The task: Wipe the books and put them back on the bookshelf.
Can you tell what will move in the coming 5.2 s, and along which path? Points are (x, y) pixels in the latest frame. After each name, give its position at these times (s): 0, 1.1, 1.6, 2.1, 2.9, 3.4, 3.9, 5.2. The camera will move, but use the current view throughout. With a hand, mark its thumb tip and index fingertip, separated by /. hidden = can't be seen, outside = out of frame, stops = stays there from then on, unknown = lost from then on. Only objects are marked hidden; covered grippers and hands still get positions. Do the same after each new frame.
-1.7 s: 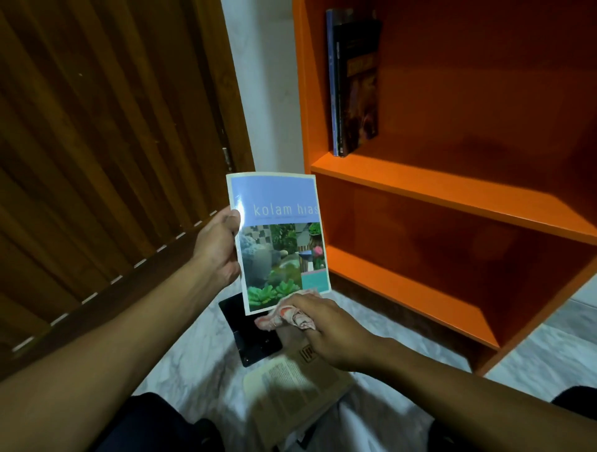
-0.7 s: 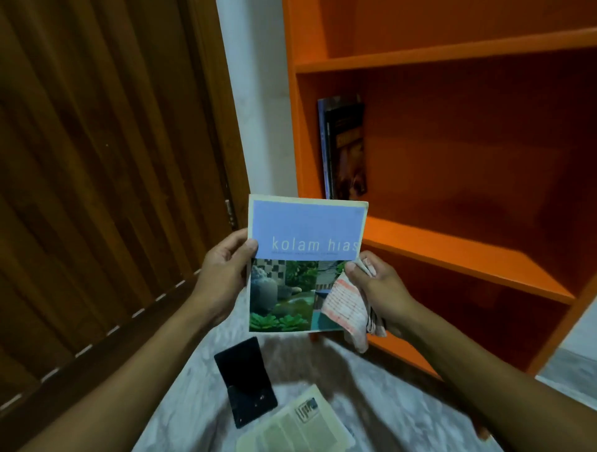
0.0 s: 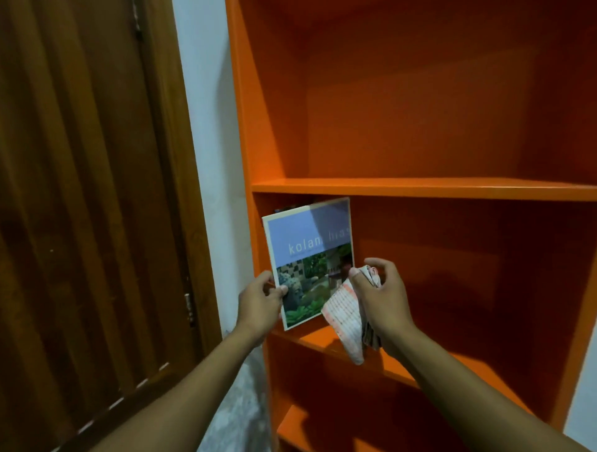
white cloth with orange stripes: (350, 312) (348, 383) outside outside outside outside outside (354, 411)
left hand: (283, 286)/(273, 296) (286, 308)/(288, 306) outside outside outside outside outside/(192, 451) outside/(237, 444)
right hand: (352, 266)/(363, 257) (339, 343)/(344, 348) outside outside outside outside outside (363, 383)/(357, 386)

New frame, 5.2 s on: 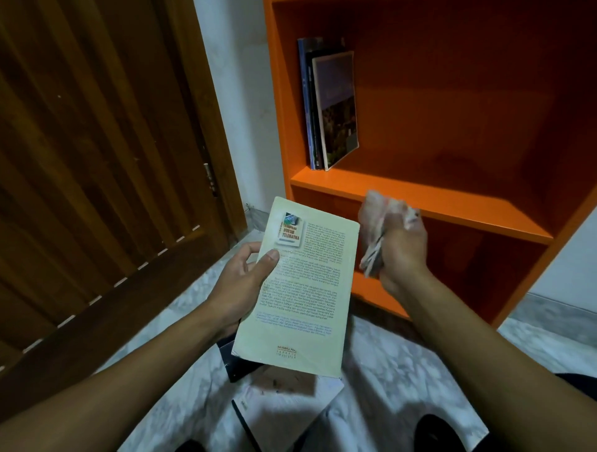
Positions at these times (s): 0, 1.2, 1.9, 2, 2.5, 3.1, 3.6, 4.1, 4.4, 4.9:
white cloth with orange stripes: (379, 228) (323, 201) (270, 296) (283, 302) (305, 318) (292, 275) (297, 255) (360, 182) (318, 219) (282, 301)
thick pale green 'Kompilasi Hukum Telematika' book: (300, 285) (277, 286) (245, 236) (234, 232) (271, 247) (253, 246) (260, 251) (304, 285) (297, 272) (230, 256)
left hand: (276, 255)/(277, 249) (259, 247)/(261, 254) (213, 218)/(222, 222) (202, 215)/(209, 216) (233, 222)/(248, 225) (275, 242)/(249, 235) (237, 218)/(242, 227) (273, 229)/(281, 233) (260, 215)/(268, 223) (193, 208)/(202, 215)
right hand: (390, 204)/(383, 210) (321, 191)/(316, 192) (294, 320)/(260, 308) (294, 311)/(277, 319) (300, 244)/(280, 249) (278, 292)/(277, 257) (301, 269)/(278, 254) (360, 199)/(351, 177) (330, 263)/(303, 230) (297, 297)/(280, 298)

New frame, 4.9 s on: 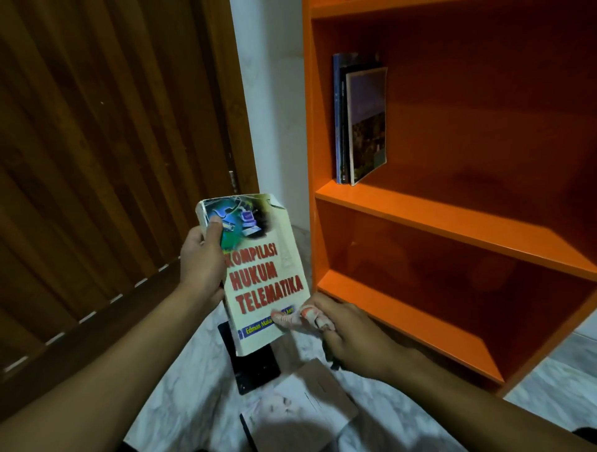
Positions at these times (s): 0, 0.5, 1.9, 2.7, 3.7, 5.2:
white cloth with orange stripes: (303, 320) (344, 246) (367, 263) (454, 178) (380, 283) (371, 297)
thick pale green 'Kompilasi Hukum Telematika' book: (255, 270) (328, 326) (325, 206) (385, 121) (373, 129) (373, 129)
white 'Allah' book with veiled woman on cover: (298, 410) (298, 410) (298, 410) (298, 410) (298, 410) (326, 421)
left hand: (220, 217)/(228, 225) (311, 256)/(316, 262) (285, 229)/(288, 204) (368, 139)/(359, 134) (294, 283)/(288, 276) (321, 401)/(305, 386)
right hand: (319, 318)/(302, 316) (343, 259)/(331, 236) (354, 215)/(355, 199) (458, 128)/(480, 115) (370, 266)/(370, 261) (369, 280)/(360, 282)

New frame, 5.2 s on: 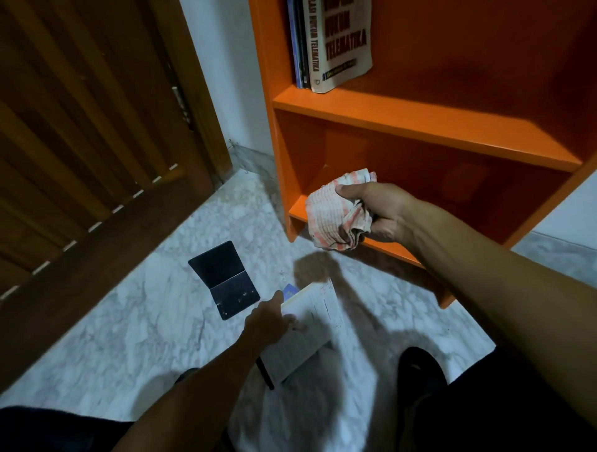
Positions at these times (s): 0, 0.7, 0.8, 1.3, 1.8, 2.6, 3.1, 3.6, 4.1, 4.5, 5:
white cloth with orange stripes: (339, 212) (348, 192) (352, 161) (280, 187) (302, 183) (247, 220) (282, 248) (289, 194) (255, 229) (298, 186) (309, 146)
white 'Allah' book with veiled woman on cover: (296, 333) (256, 199) (255, 165) (249, 84) (150, 162) (191, 142) (105, 100) (95, 40) (170, 151) (60, 123) (185, 177)
left hand: (297, 317)/(282, 306) (230, 202)/(227, 207) (224, 187)/(221, 195) (223, 161)/(228, 169) (200, 184)/(208, 191) (211, 178)/(219, 183) (159, 164)/(175, 164) (229, 138)/(179, 114) (212, 187)/(211, 185) (189, 151)/(196, 153) (228, 163)/(252, 171)
right hand: (336, 195)/(327, 199) (358, 165)/(349, 166) (362, 125)/(353, 133) (272, 212)/(260, 184) (316, 145)/(309, 144) (254, 259)/(222, 226) (288, 207)/(273, 213) (265, 200)/(274, 180) (257, 264)/(225, 217) (305, 155)/(291, 154) (311, 165)/(290, 119)

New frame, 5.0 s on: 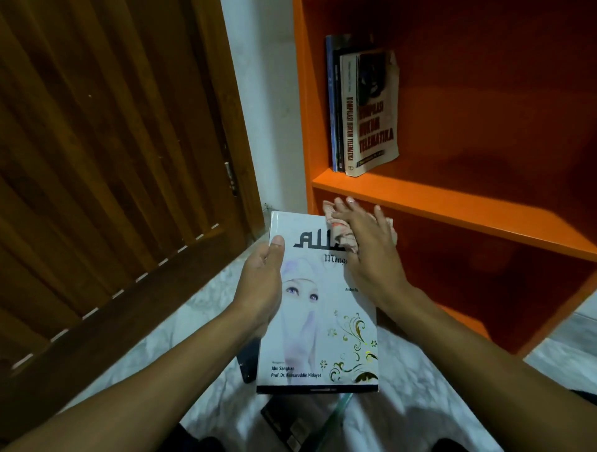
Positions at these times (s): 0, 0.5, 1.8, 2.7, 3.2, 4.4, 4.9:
white cloth with orange stripes: (347, 226) (307, 290) (285, 322) (348, 289) (404, 173) (405, 218) (366, 286)
white 'Allah' book with veiled woman on cover: (317, 303) (260, 260) (266, 254) (294, 243) (353, 137) (392, 111) (392, 111)
left hand: (278, 238)/(297, 245) (208, 217)/(229, 221) (215, 225)/(230, 228) (249, 200)/(258, 201) (327, 157)/(325, 142) (345, 172)/(338, 170) (299, 305)/(292, 300)
right hand: (348, 242)/(332, 204) (310, 331)/(291, 309) (292, 365)/(267, 341) (327, 257)/(328, 248) (401, 133)/(404, 126) (404, 186)/(408, 186) (358, 265)/(357, 262)

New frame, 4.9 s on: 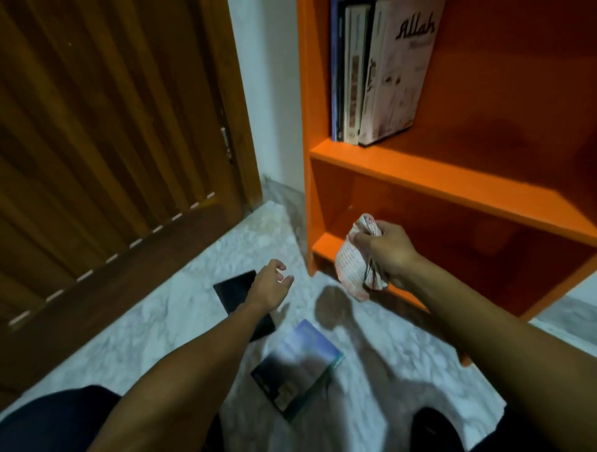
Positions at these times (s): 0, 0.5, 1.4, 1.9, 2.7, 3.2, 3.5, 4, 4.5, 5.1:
white cloth with orange stripes: (358, 259) (348, 280) (350, 250) (380, 212) (319, 236) (338, 233) (362, 195) (302, 252) (323, 277) (319, 251)
blue-purple paperback book: (297, 367) (297, 367) (301, 297) (302, 220) (296, 188) (284, 207) (324, 239) (301, 204) (265, 176) (284, 196)
left hand: (291, 275)/(284, 270) (288, 351)/(275, 353) (285, 292)/(286, 291) (257, 220)/(267, 225) (260, 199)/(272, 197) (253, 205)/(267, 208) (305, 229)/(318, 232) (268, 218)/(280, 215) (239, 199)/(256, 195) (324, 214)/(278, 183)
right hand: (352, 238)/(351, 235) (339, 259)/(341, 257) (353, 237)/(343, 235) (389, 189)/(380, 192) (332, 275)/(298, 241) (346, 213)/(340, 209) (355, 197)/(356, 180) (296, 274)/(269, 241) (335, 251)/(324, 262) (305, 256)/(308, 237)

